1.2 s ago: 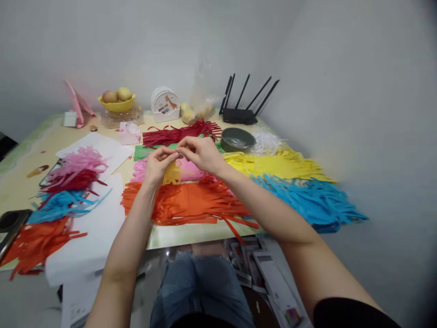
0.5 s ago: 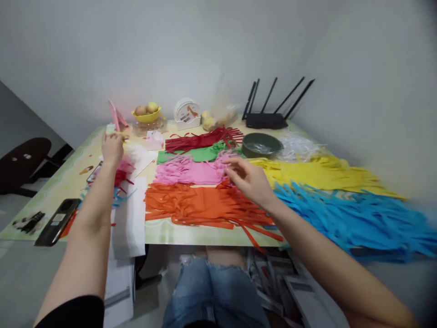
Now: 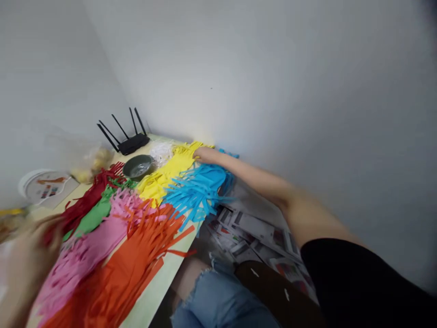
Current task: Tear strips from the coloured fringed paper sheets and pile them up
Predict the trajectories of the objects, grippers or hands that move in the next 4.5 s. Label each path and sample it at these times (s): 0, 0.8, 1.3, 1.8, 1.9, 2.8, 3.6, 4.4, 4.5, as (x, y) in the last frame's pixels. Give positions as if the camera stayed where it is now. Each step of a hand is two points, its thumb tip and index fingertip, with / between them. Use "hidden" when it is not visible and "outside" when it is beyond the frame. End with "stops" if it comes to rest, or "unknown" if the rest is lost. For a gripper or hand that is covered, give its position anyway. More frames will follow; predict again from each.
yellow fringed paper sheet: (175, 166) (179, 158) (176, 157) (109, 168) (79, 182) (61, 313) (81, 281) (89, 280) (94, 276)
left hand: (87, 209)/(92, 206) (188, 167)/(185, 168) (171, 158)/(172, 158) (108, 161)/(102, 162) (49, 180)/(45, 182) outside unknown
right hand: (196, 159)/(192, 159) (192, 159)/(188, 161) (184, 162)/(180, 164) (174, 164)/(174, 160) (176, 166)/(176, 163) (71, 299)/(59, 307) (119, 247)/(98, 253) (119, 250)/(108, 257) (116, 261)/(106, 268)

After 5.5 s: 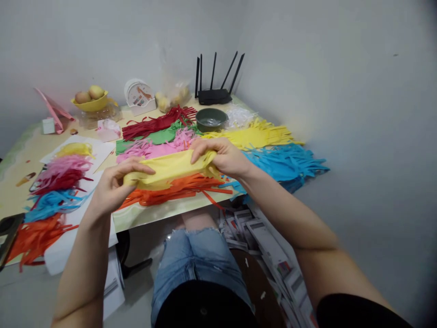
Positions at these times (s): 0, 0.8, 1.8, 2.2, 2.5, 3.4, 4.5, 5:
yellow fringed paper sheet: (171, 168) (174, 168) (168, 172) (169, 177) (169, 179) (173, 179) (172, 178) (169, 177)
left hand: (140, 182)/(151, 176) (158, 175)/(152, 165) (150, 174)/(139, 187) (159, 180)/(153, 181) (156, 177)/(148, 186) (145, 184)/(149, 191) (154, 181)/(152, 178) (150, 183)/(151, 186)
right hand: (204, 163)/(193, 164) (194, 162)/(179, 153) (185, 168)/(192, 165) (180, 172)/(191, 174) (181, 172)/(193, 176) (204, 177)/(192, 181) (190, 174)/(189, 173) (192, 175)/(186, 180)

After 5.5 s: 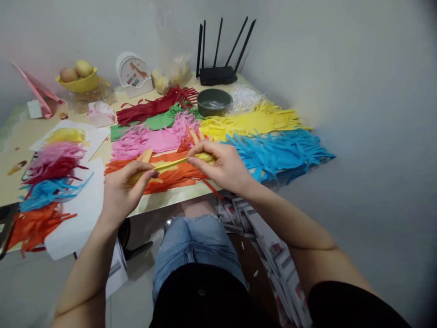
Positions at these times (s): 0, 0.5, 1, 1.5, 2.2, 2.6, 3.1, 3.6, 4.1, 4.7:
yellow fringed paper sheet: (171, 164) (168, 164) (173, 172) (165, 157) (151, 117) (111, 116) (130, 121) (153, 125) (147, 145) (148, 151)
left hand: (153, 173)/(154, 171) (152, 173)/(152, 171) (165, 177)/(169, 174) (161, 162)/(164, 160) (148, 102)/(151, 104) (97, 74)/(90, 82) (126, 88)/(119, 83) (162, 109)/(163, 110) (152, 126)/(152, 125) (145, 142)/(149, 144)
right hand: (189, 160)/(187, 161) (189, 164)/(182, 163) (189, 173)/(180, 180) (170, 163)/(169, 166) (147, 105)/(151, 103) (206, 86)/(208, 88) (208, 98)/(210, 97) (165, 114)/(167, 115) (152, 123)/(157, 124) (148, 141)/(151, 139)

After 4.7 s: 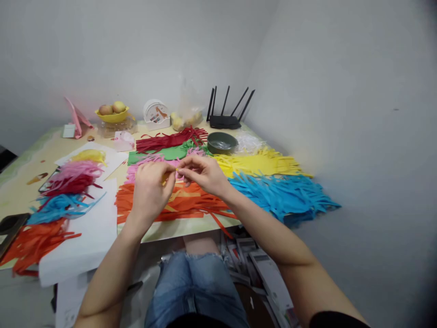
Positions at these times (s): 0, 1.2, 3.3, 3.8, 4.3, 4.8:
yellow fringed paper sheet: (172, 179) (163, 200) (88, 157) stops
green fringed paper sheet: (169, 152) (169, 152) (121, 132) (122, 134) (127, 141) (153, 144)
left hand: (172, 172)/(174, 174) (163, 187)/(161, 184) (138, 111)/(136, 112) (128, 139)/(129, 133) (113, 117)/(119, 108) (134, 150)/(123, 143)
right hand: (177, 172)/(177, 170) (163, 179)/(163, 182) unknown

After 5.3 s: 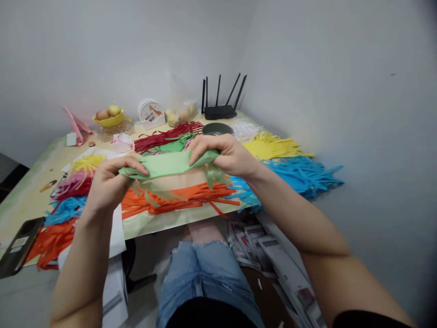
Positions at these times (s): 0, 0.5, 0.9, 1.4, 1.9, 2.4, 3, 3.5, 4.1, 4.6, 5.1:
green fringed paper sheet: (168, 165) (168, 175) (172, 172) (172, 175) (174, 173) (173, 173) (177, 176) (175, 175) (179, 186) (182, 179) (177, 170)
left hand: (142, 171)/(143, 175) (159, 180)/(151, 169) (157, 178)/(148, 180) (149, 185)/(152, 187) (157, 180)/(154, 173) (154, 180)/(156, 181) (161, 183)/(161, 181) (159, 183)/(159, 178) (171, 191)/(174, 188) (171, 185)/(176, 185) (166, 164)/(168, 160)
right hand: (201, 160)/(190, 166) (190, 169)/(181, 166) (188, 170)/(192, 169) (203, 172)/(193, 179) (194, 172)/(190, 165) (199, 172)/(192, 173) (195, 173)/(191, 171) (193, 175)/(188, 176) (195, 184)/(185, 192) (184, 183)/(178, 183) (171, 161)/(169, 163)

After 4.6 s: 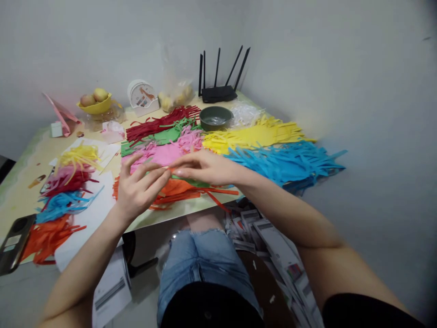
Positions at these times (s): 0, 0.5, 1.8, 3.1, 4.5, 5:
green fringed paper sheet: (175, 174) (170, 164) (138, 130) (158, 143) (153, 142) (155, 141)
left hand: (164, 180)/(169, 179) (156, 158)/(159, 153) (129, 107)/(129, 110) (161, 117)/(160, 124) (160, 126)/(161, 125) (163, 124)/(157, 124)
right hand: (177, 179)/(171, 178) (161, 155)/(159, 156) (200, 121)/(203, 117) (159, 116)/(166, 131) (158, 119)/(167, 128) (160, 123)/(165, 128)

